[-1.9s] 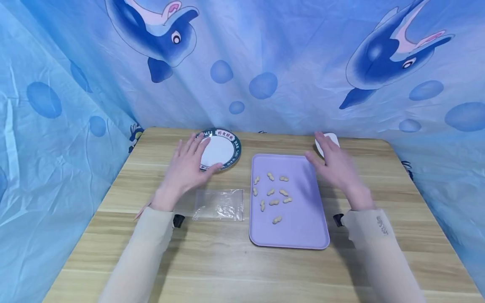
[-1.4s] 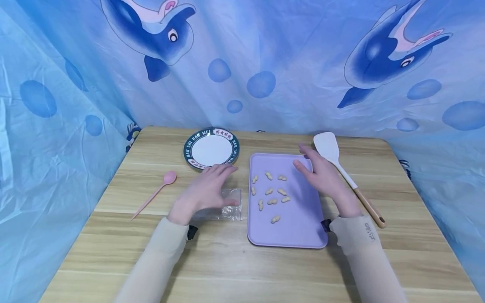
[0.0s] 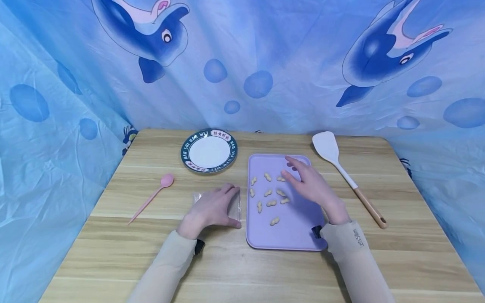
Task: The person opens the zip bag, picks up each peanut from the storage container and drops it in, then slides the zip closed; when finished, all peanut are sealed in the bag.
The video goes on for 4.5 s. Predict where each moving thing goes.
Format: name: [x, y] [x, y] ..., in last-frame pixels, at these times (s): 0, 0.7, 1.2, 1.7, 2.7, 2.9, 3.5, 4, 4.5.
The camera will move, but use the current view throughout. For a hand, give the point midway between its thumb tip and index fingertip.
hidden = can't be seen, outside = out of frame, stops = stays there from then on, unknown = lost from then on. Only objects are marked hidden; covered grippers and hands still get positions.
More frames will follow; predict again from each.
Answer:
clear plastic zip bag: [217, 208] [217, 207] [216, 208] [224, 203] [242, 197] stops
left hand: [236, 208] [236, 209] [232, 207] [237, 200] [253, 194] [253, 194] [254, 196] [245, 183] [246, 186]
right hand: [281, 164] [280, 167] [277, 170] [267, 176] [249, 191] [248, 191] [250, 193] [252, 192] [253, 190]

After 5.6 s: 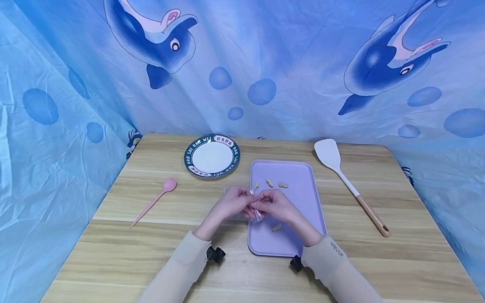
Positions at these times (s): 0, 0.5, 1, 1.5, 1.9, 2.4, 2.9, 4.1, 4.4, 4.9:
left hand: [253, 202] [250, 204] [249, 204] [251, 203] [250, 204] [244, 204] [239, 203] [243, 200] [249, 194] [258, 203]
right hand: [250, 206] [249, 207] [249, 207] [250, 206] [251, 206] [256, 203] [260, 203] stops

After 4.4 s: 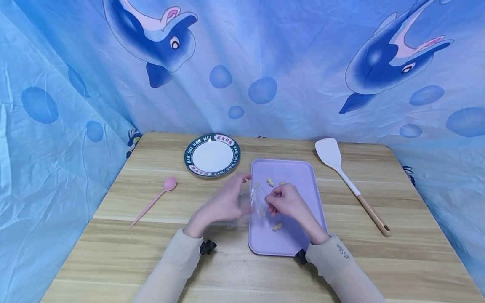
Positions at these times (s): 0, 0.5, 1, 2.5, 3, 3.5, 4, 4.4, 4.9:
peanut in shell: [284, 184] [284, 184] [284, 184] [284, 184] [284, 184] [284, 184] [284, 184] [282, 182] [266, 188]
left hand: [249, 193] [258, 203] [257, 202] [252, 200] stops
right hand: [264, 204] [262, 204] [260, 204] [280, 184] [288, 172] [282, 184] [281, 186] [279, 185] [263, 191]

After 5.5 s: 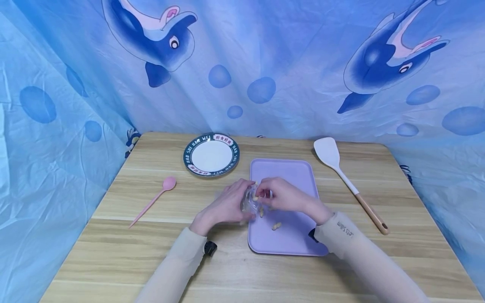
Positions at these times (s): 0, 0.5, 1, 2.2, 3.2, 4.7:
peanut in shell: [283, 198] [283, 198] [283, 198] [282, 196] [257, 196] hidden
right hand: [254, 201] [257, 198] [271, 190] [277, 199] [252, 200] [259, 198]

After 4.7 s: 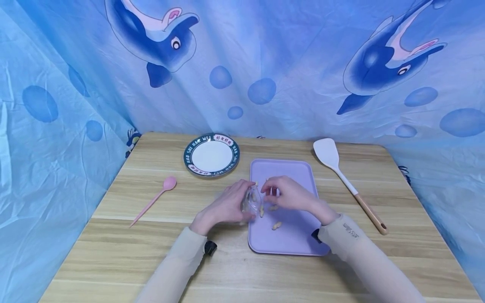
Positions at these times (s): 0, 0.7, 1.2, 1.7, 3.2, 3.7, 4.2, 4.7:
peanut in shell: [287, 206] [287, 206] [286, 205] [286, 205] [254, 199] hidden hidden hidden
right hand: [259, 198] [282, 201] [283, 209] [283, 209] [250, 202] [251, 203] [256, 194] [264, 184]

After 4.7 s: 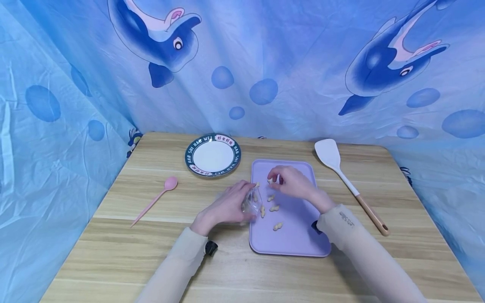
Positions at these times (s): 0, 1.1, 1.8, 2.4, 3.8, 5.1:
peanut in shell: [271, 182] [270, 182] [267, 181] [258, 195] hidden hidden
right hand: [266, 184] [265, 184] [261, 185] [253, 199] [255, 197] [267, 198]

